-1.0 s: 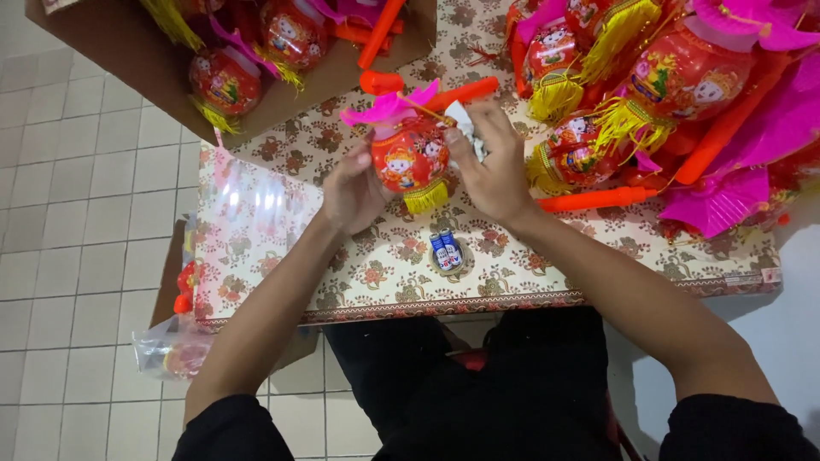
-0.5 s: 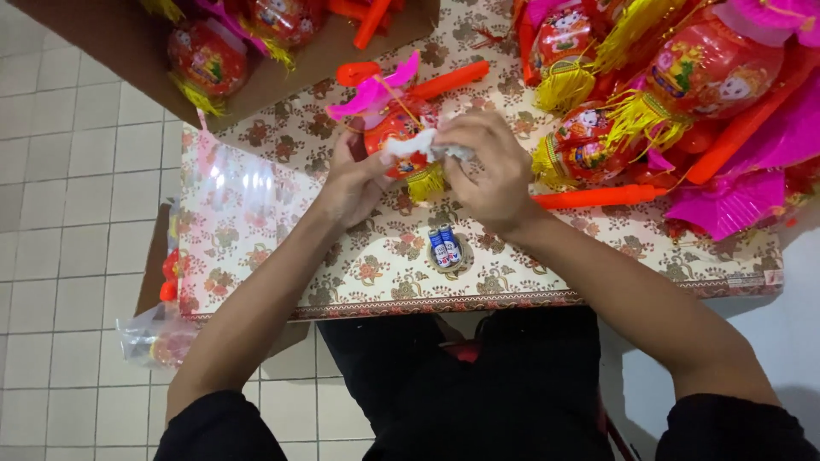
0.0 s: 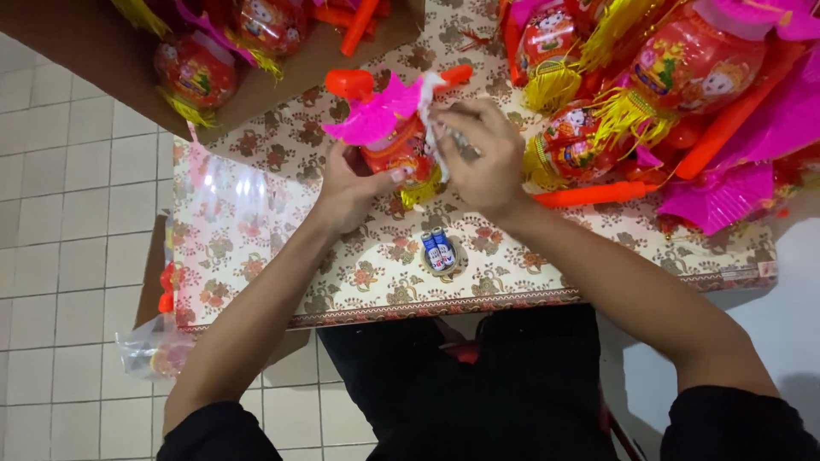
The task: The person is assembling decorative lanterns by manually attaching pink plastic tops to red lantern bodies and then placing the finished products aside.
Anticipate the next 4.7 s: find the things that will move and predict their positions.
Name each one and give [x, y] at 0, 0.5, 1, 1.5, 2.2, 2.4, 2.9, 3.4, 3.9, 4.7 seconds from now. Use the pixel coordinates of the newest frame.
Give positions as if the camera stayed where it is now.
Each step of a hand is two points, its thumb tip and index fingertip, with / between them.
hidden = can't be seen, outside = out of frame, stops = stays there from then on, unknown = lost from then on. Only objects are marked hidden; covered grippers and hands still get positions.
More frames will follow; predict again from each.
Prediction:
red lantern with pink top, yellow tassel and orange handle: [396, 142] [386, 139] [390, 138] [383, 130] [396, 131] [403, 132] [400, 123] [398, 121] [400, 126] [403, 131]
crumpled white cloth: [433, 122] [416, 143] [419, 135] [431, 130] [438, 123] [450, 119] [484, 110] [473, 122] [473, 120] [443, 153]
left hand: [407, 180]/[388, 122] [400, 176]/[379, 122] [401, 174]/[392, 116] [394, 163]/[378, 118] [399, 178]/[391, 128] [403, 182]/[390, 130] [401, 166]/[369, 109] [403, 158]/[370, 106] [406, 165]/[370, 108] [408, 162]/[374, 113]
right hand: [436, 127]/[435, 119] [421, 151]/[421, 149] [423, 146]/[418, 140] [429, 139]/[434, 144] [446, 138]/[433, 127] [446, 122]/[435, 100] [475, 115]/[476, 102] [474, 122]/[465, 117] [471, 121]/[465, 117] [434, 169]/[436, 170]

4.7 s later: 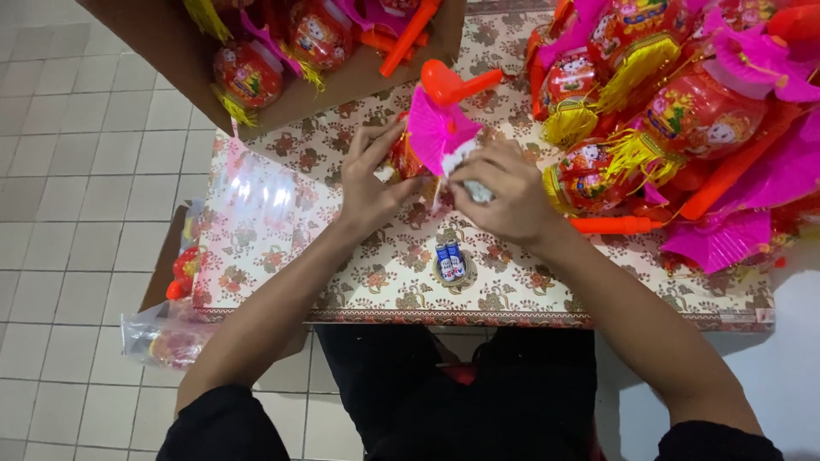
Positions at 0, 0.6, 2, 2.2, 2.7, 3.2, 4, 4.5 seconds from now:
red lantern with pink top, yellow tassel and orange handle: [429, 145] [433, 151] [435, 154] [440, 156] [450, 158] [444, 146] [406, 128] [368, 110]
crumpled white cloth: [464, 169] [449, 175] [458, 144] [477, 130] [513, 116] [507, 120] [534, 105] [460, 162]
left hand: [430, 173]/[405, 126] [437, 181]/[429, 135] [430, 181]/[431, 145] [432, 182]/[436, 142] [441, 180]/[446, 145] [435, 175]/[428, 133] [419, 159]/[381, 113] [358, 127]/[345, 107]
right hand: [453, 183]/[455, 183] [444, 192]/[443, 191] [464, 162]/[451, 160] [488, 146]/[480, 143] [511, 127]/[506, 127] [505, 131]/[503, 132] [538, 102]/[540, 94] [452, 155]/[441, 123]

